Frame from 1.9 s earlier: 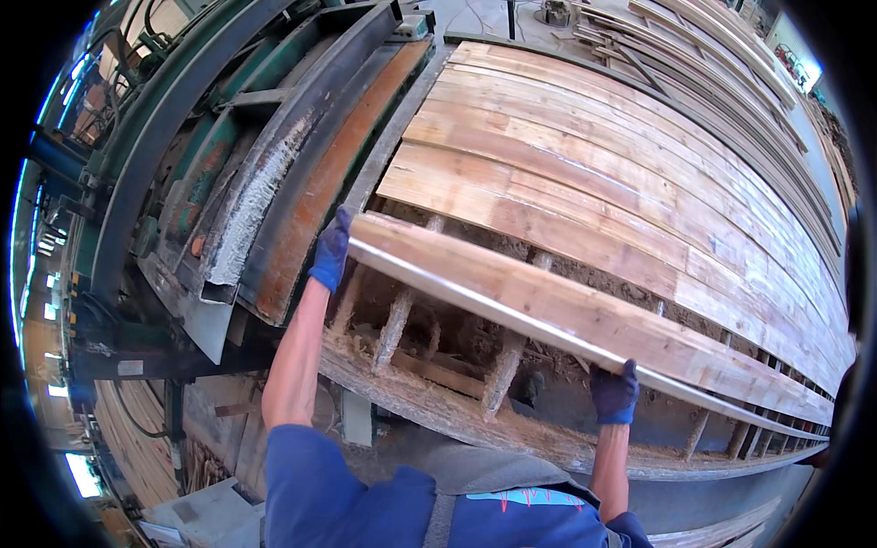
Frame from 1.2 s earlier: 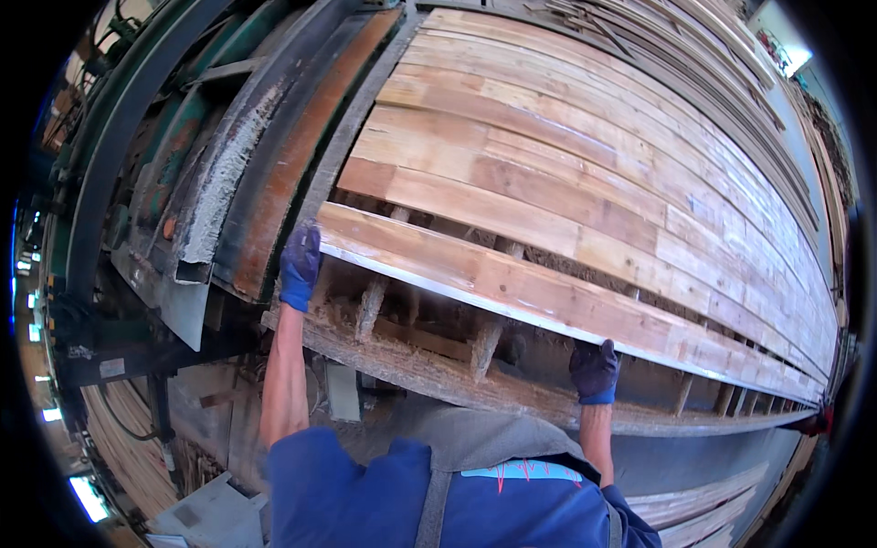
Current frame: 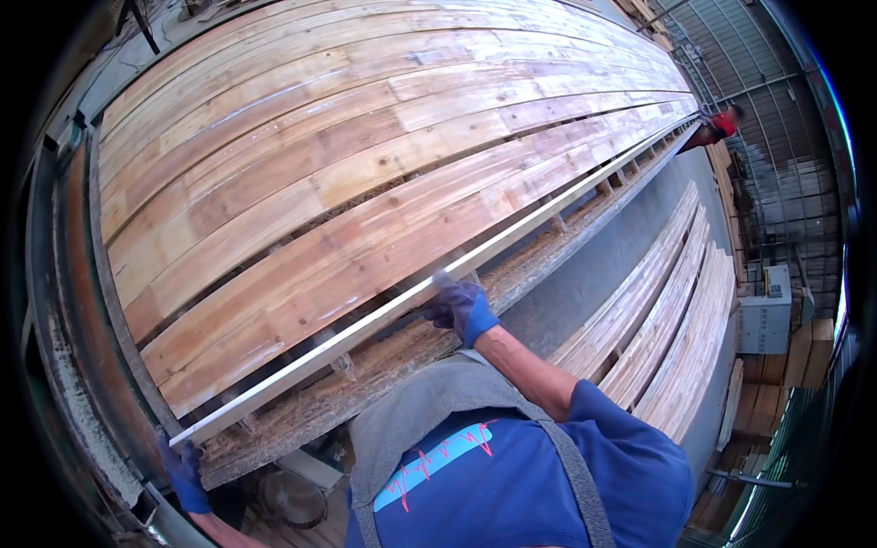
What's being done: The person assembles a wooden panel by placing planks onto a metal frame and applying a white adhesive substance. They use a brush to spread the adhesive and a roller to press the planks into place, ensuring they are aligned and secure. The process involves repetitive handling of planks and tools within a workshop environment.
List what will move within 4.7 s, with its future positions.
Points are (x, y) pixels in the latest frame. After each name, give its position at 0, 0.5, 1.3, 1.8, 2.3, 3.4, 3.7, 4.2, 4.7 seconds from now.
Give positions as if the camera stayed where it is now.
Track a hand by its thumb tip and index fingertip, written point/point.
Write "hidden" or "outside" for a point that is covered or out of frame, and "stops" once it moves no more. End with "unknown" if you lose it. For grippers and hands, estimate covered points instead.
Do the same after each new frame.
long narrow wooden plank with glued edge: (463, 264) (391, 284) (350, 314) (353, 264) (340, 315) stops
metal glue scraper with dark handle: hidden hidden hidden hidden hidden (141, 247) (103, 334) (322, 469) (338, 447)
left hand: (188, 442)/(167, 427) (202, 399)/(172, 402) (270, 357)/(252, 357) (302, 470)/(302, 470) (310, 484)/(311, 485) (265, 406)/(253, 405) (265, 410)/(247, 410) (376, 476)/(376, 472) (388, 489)/(386, 480)
right hand: (438, 272)/(433, 289) (452, 261)/(447, 264) (415, 293)/(409, 283) (412, 250)/(417, 249) (386, 298)/(380, 283) (154, 238)/(158, 228) (123, 328)/(117, 315) (327, 459)/(336, 460) (342, 441)/(350, 441)

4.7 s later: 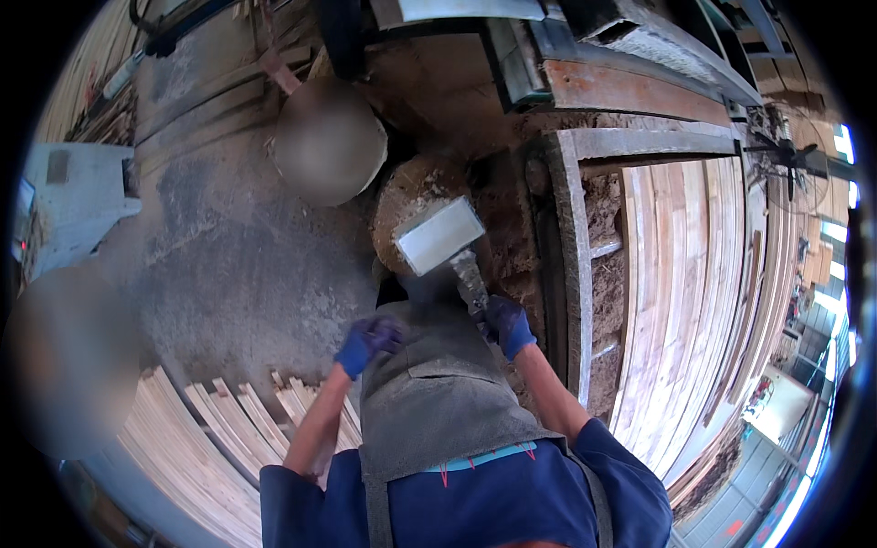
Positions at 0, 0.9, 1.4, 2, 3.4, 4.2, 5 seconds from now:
metal glue scraper with dark handle: (470, 285) (442, 294) stops
short whitish wooden block: hidden hidden hidden (530, 39) (581, 111) stops
left hand: (388, 322)/(395, 319) (358, 226)/(350, 222) (291, 243)/(292, 253) (342, 378)/(351, 380) (326, 203)/(326, 197) unknown
right hand: (486, 298)/(477, 304) (535, 389)/(544, 376) (614, 324)/(615, 327) (559, 83)/(558, 61) (606, 366)/(614, 369) (601, 363)/(607, 359) (626, 295)/(630, 294)

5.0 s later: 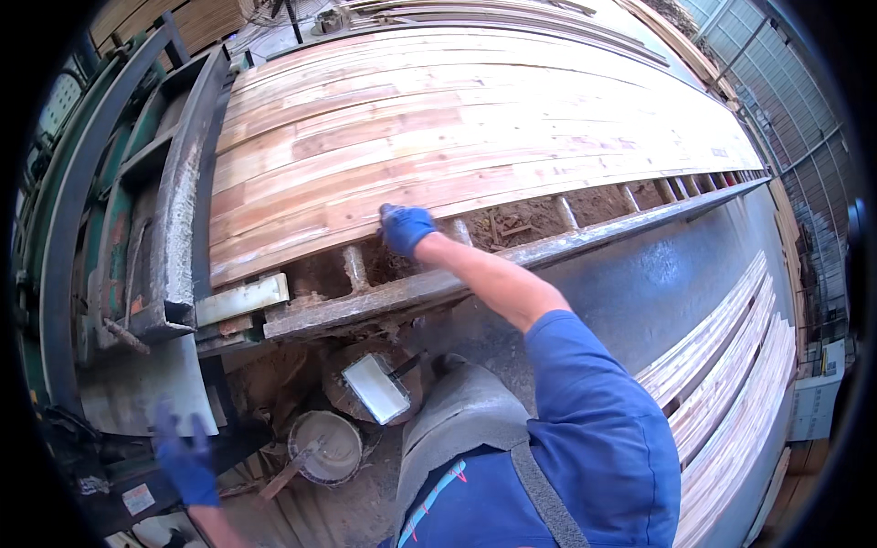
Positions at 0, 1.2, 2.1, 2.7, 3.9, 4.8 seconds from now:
left hand: (180, 418)/(157, 398) (374, 490)/(383, 485) (409, 505)/(409, 502) (397, 442)/(404, 446) (364, 502)/(361, 500) unknown
right hand: (388, 224)/(391, 217) (474, 212)/(473, 209) (569, 215)/(575, 214) (492, 216)/(491, 213) (572, 214)/(580, 211) (453, 227)/(462, 220)

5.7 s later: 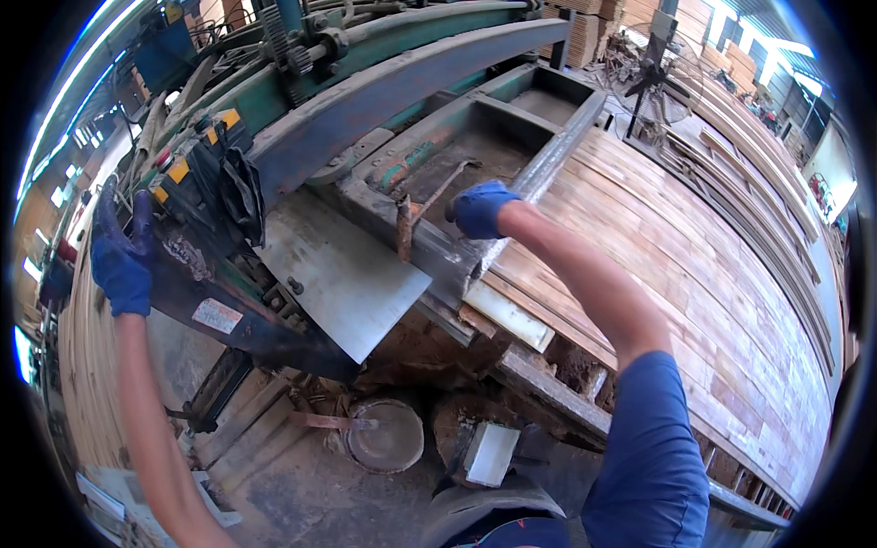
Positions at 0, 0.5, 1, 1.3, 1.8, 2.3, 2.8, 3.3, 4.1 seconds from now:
orange tape measure: (393, 175) (413, 192) (622, 417) (688, 487) (719, 504) (718, 496) (721, 533) hidden hidden
right hand: (469, 226)/(462, 222) (418, 210)/(421, 201) (613, 410)/(602, 386) (680, 479)/(672, 462) (704, 506)/(720, 489) (696, 498)/(709, 479) (701, 536)/(705, 527) unknown

